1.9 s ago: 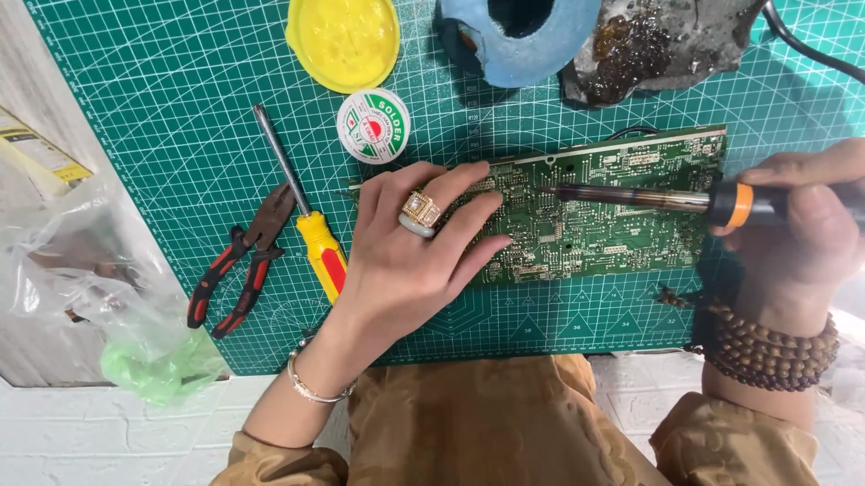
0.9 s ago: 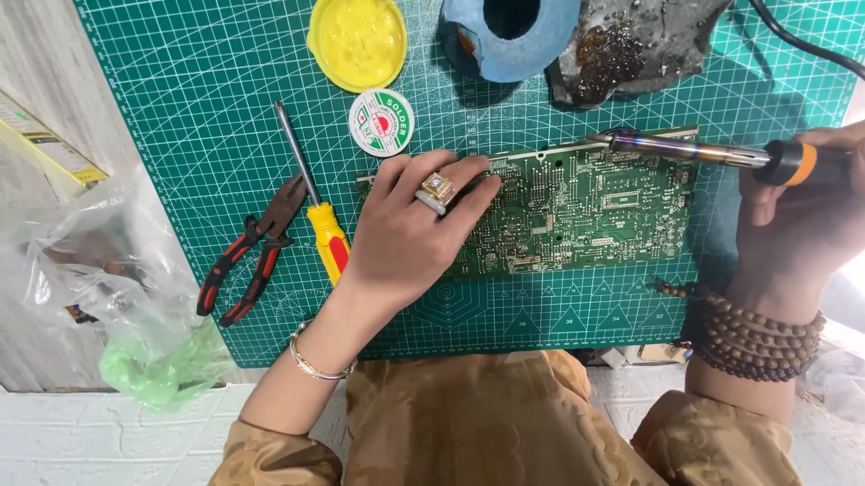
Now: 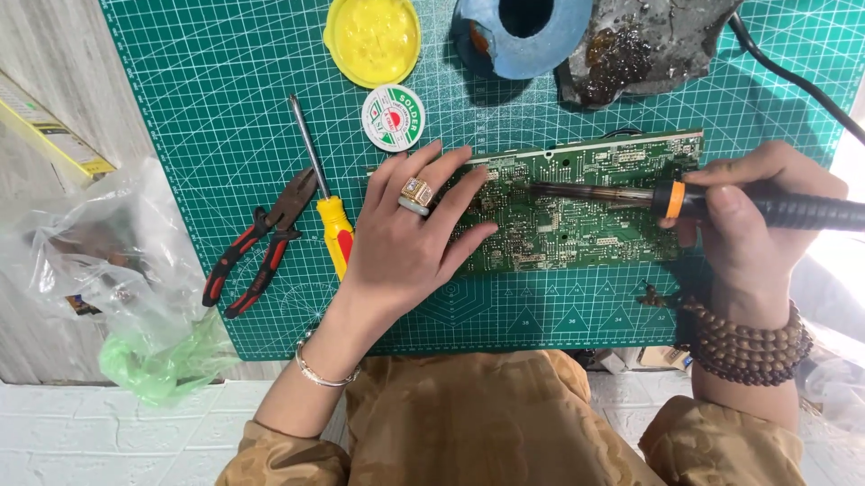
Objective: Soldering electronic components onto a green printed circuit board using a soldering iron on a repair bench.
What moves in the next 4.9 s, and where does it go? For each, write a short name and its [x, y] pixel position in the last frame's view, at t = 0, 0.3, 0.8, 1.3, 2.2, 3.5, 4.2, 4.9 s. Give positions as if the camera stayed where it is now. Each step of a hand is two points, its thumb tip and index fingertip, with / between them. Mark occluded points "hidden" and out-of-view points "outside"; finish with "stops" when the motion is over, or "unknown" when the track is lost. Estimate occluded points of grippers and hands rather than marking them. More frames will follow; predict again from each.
soldering iron with black and orange handle: [666, 198] [666, 197] [668, 197] [670, 195] [662, 196] [822, 147] [855, 155] [838, 158]
left hand: [498, 222]/[483, 174] [493, 237]/[477, 176] [489, 235]/[472, 173] [488, 235]/[472, 173] [487, 233]/[471, 171] [490, 128]/[525, 97] [496, 111]/[528, 96] [486, 124]/[508, 108]
right hand: [720, 188]/[707, 185] [718, 185]/[707, 184] [718, 184]/[706, 183] [723, 182]/[710, 180] [715, 179]/[702, 180] outside outside outside

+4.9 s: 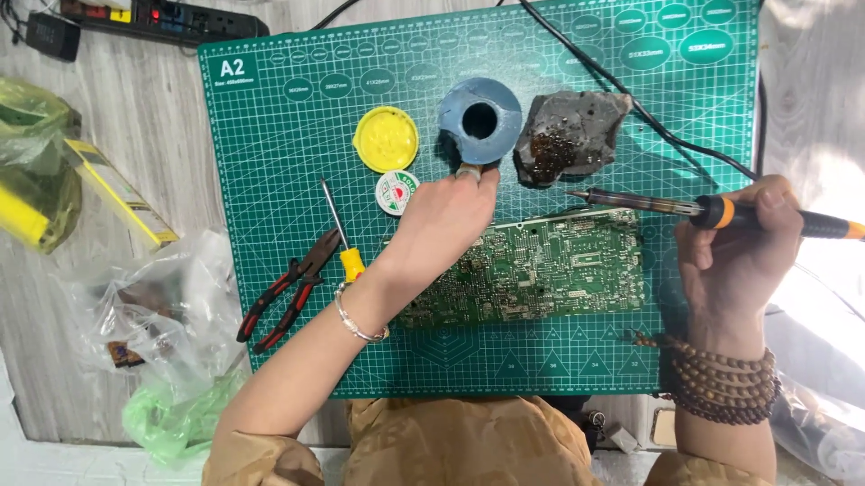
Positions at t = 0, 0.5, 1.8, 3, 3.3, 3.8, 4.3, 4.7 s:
soldering iron with black and orange handle: [710, 212] [658, 222] [625, 224] [613, 238] stops
left hand: [465, 196]/[482, 185] [477, 224]/[467, 233] [464, 230]/[458, 215] [477, 329]/[451, 224] stops
right hand: [759, 195]/[742, 216] [699, 197]/[688, 217] [658, 199]/[657, 225] [645, 225]/[644, 232] stops

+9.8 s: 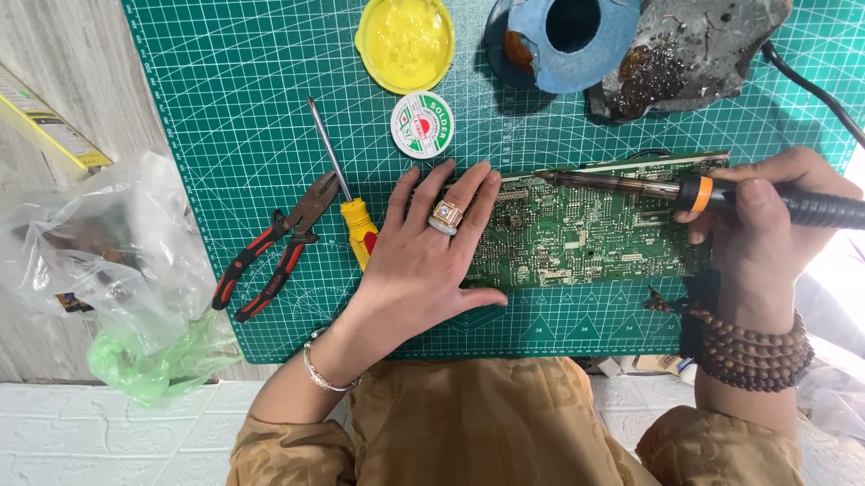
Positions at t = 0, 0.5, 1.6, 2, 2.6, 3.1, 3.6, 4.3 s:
right hand: [744, 172]/[727, 183] [747, 175]/[731, 188] [752, 168]/[734, 187] [749, 168]/[732, 184] [747, 170]/[730, 184] [756, 165]/[742, 193] stops

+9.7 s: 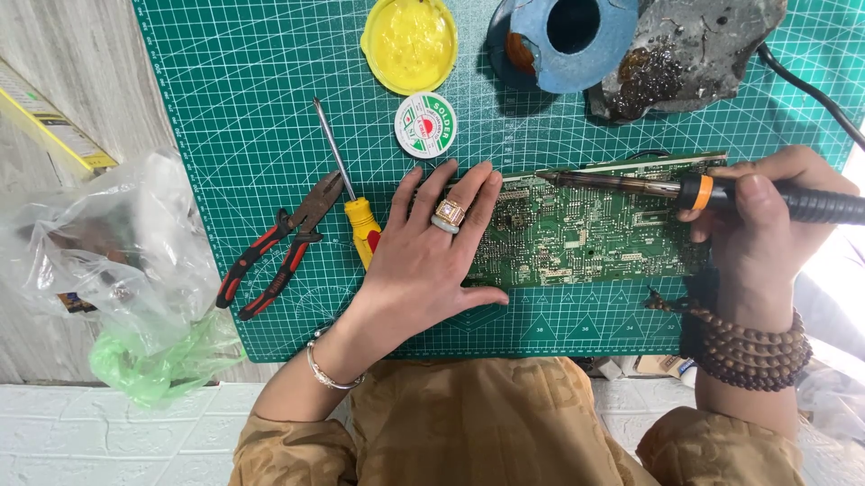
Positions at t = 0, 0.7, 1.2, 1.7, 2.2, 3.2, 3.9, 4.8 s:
soldering iron with black and orange handle: [691, 190] [690, 190] [704, 190] [711, 195] [708, 205] stops
right hand: [744, 170]/[732, 187] [741, 169]/[732, 188] [758, 169]/[745, 191] [767, 170]/[750, 193] [765, 180]/[748, 197] [753, 184]/[744, 199] [756, 183]/[748, 199] [759, 180]/[748, 196]

